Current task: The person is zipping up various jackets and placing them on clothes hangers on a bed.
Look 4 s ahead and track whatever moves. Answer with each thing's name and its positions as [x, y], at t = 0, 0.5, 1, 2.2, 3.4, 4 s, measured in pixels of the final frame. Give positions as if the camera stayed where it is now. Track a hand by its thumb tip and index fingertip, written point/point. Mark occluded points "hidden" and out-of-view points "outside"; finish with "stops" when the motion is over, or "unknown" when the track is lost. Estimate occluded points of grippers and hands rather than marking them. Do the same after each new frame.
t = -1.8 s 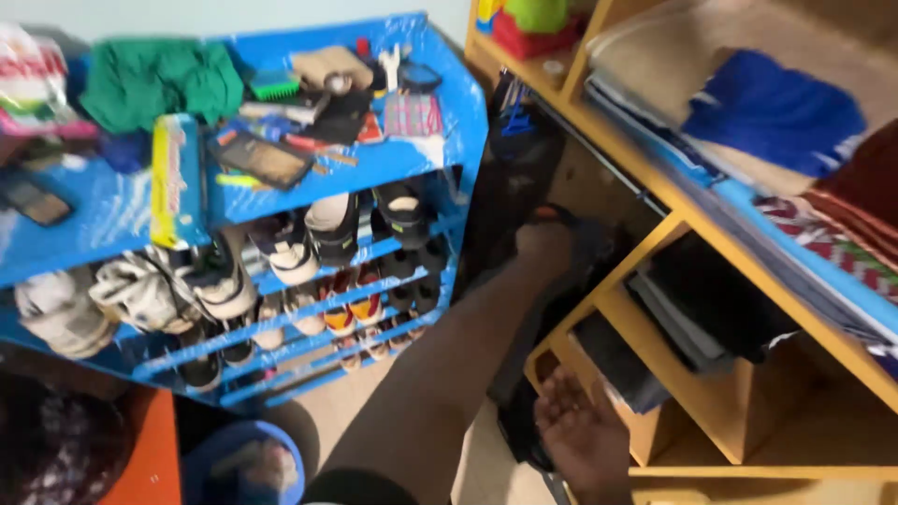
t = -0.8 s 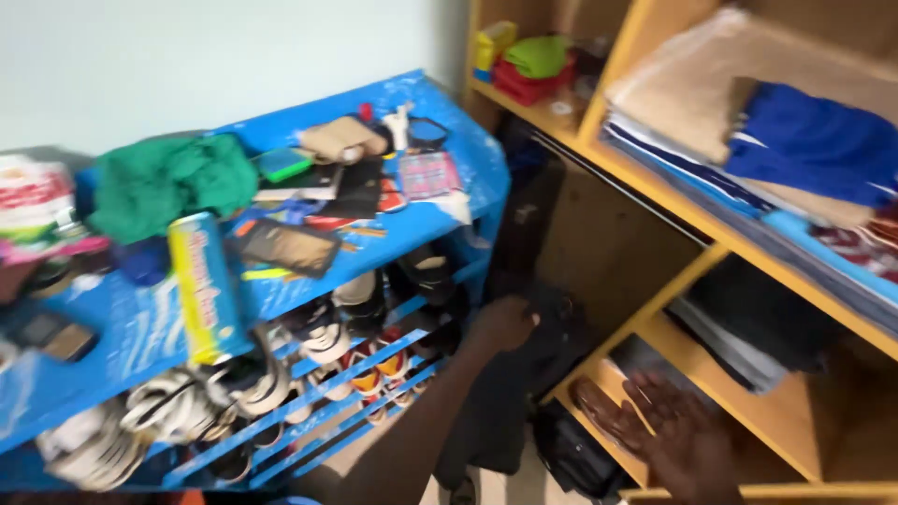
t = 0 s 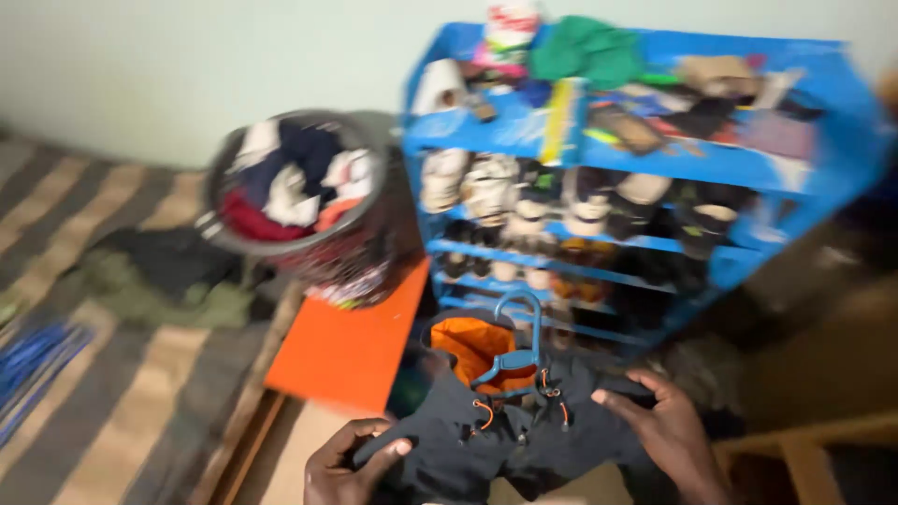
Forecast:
navy and grey jacket with orange-lined hood: [505, 432] [337, 475] outside outside outside outside
light blue plastic hanger: [514, 361] [346, 402] [191, 426] [1, 348] outside outside
left hand: [404, 450]/[394, 431] outside outside outside outside outside
right hand: [600, 397]/[609, 383] [435, 385]/[441, 372] [275, 377]/[275, 357] [88, 294]/[87, 281] [28, 404]/[49, 405] outside

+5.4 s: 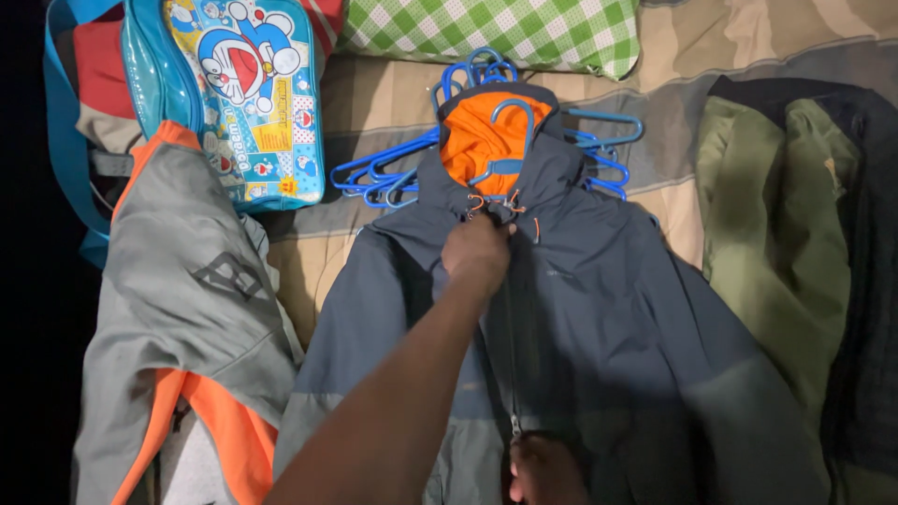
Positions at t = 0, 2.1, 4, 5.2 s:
navy and grey jacket with orange-lined hood: [519, 358] [579, 453] [555, 462] [532, 374]
left hand: [511, 233]/[488, 237] outside outside [387, 352]/[388, 358]
right hand: [521, 449]/[522, 474] outside unknown

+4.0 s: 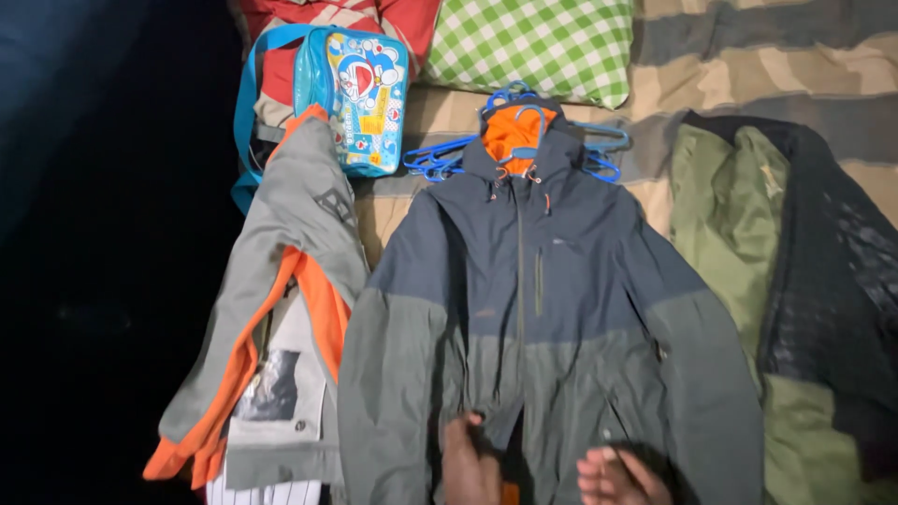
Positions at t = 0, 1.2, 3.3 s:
navy and grey jacket with orange-lined hood: [540, 330] [526, 268] hidden
light blue plastic hanger: [522, 153] [522, 153] [452, 49]
left hand: [478, 455]/[476, 415] [415, 235]/[414, 243] [429, 17]/[426, 15]

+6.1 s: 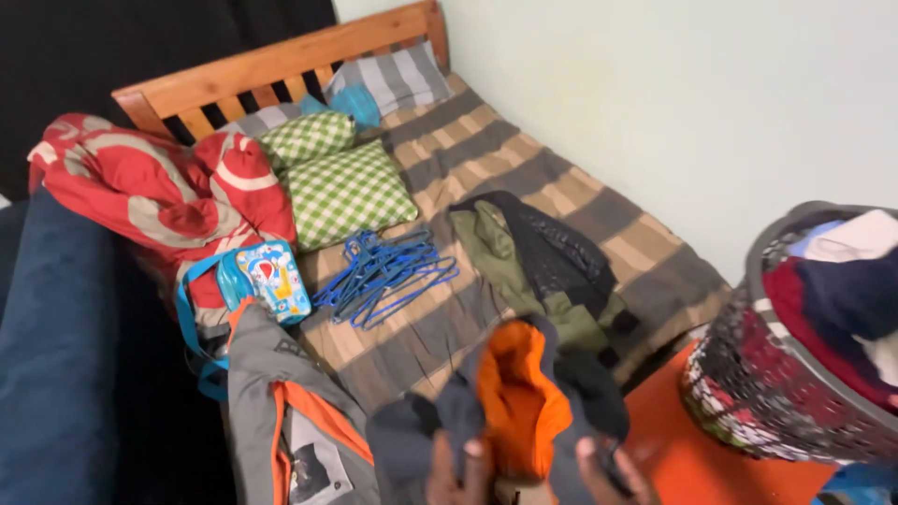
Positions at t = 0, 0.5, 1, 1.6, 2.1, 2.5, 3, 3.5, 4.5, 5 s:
navy and grey jacket with orange-lined hood: [512, 421] [534, 479] [489, 476] [503, 437] [460, 429] [523, 411] [553, 376] [649, 299] [532, 260] [532, 260]
left hand: [466, 439]/[447, 437] [426, 451]/[425, 443] [471, 495]/[496, 491] outside/[510, 499] unknown

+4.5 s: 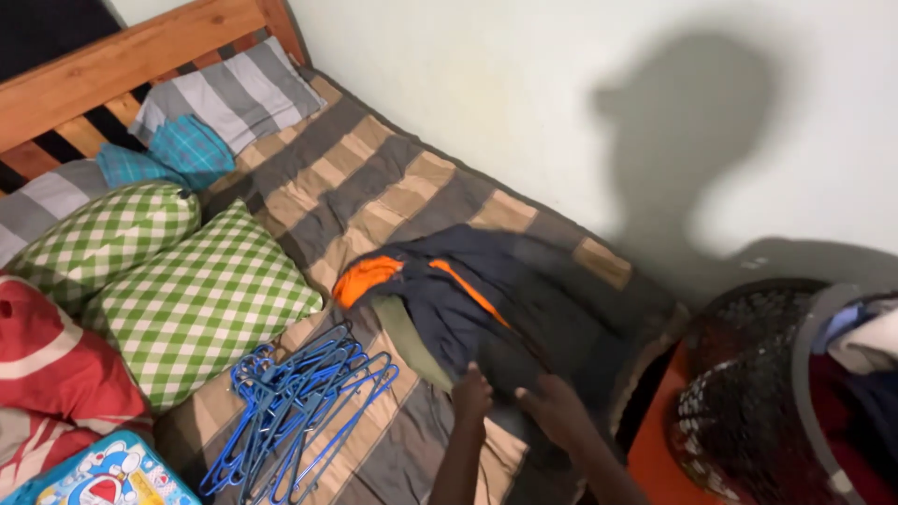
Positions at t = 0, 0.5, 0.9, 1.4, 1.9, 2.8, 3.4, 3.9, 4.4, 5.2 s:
left hand: [473, 361]/[483, 379] [482, 418]/[518, 404] [579, 463]/[631, 456] outside outside outside unknown
right hand: [518, 383]/[539, 378] [679, 471]/[630, 443] outside outside unknown

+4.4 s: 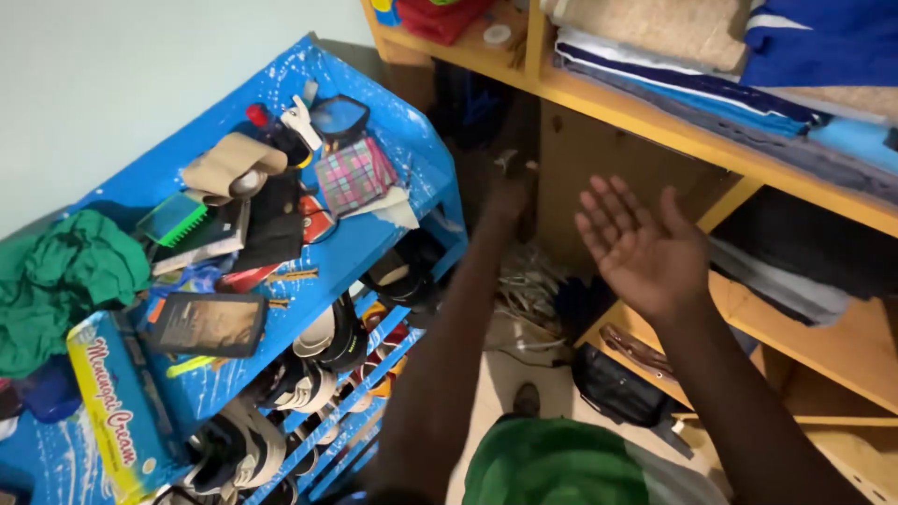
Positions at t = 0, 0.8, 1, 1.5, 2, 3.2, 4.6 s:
olive bomber jacket with black collar: [498, 175] [513, 193] [519, 209] [526, 236] [484, 332] outside outside
bright blue plastic hanger: hidden [502, 132] [527, 149] [538, 173] [503, 241] outside hidden
left hand: [526, 189]/[522, 191] [509, 161]/[500, 167] [528, 175]/[528, 178] [545, 219]/[536, 219] [508, 298]/[511, 294] outside unknown
right hand: [670, 192]/[613, 186] [626, 186]/[580, 188] [612, 198]/[569, 202] [610, 233]/[574, 235] [596, 254]/[575, 255] outside outside

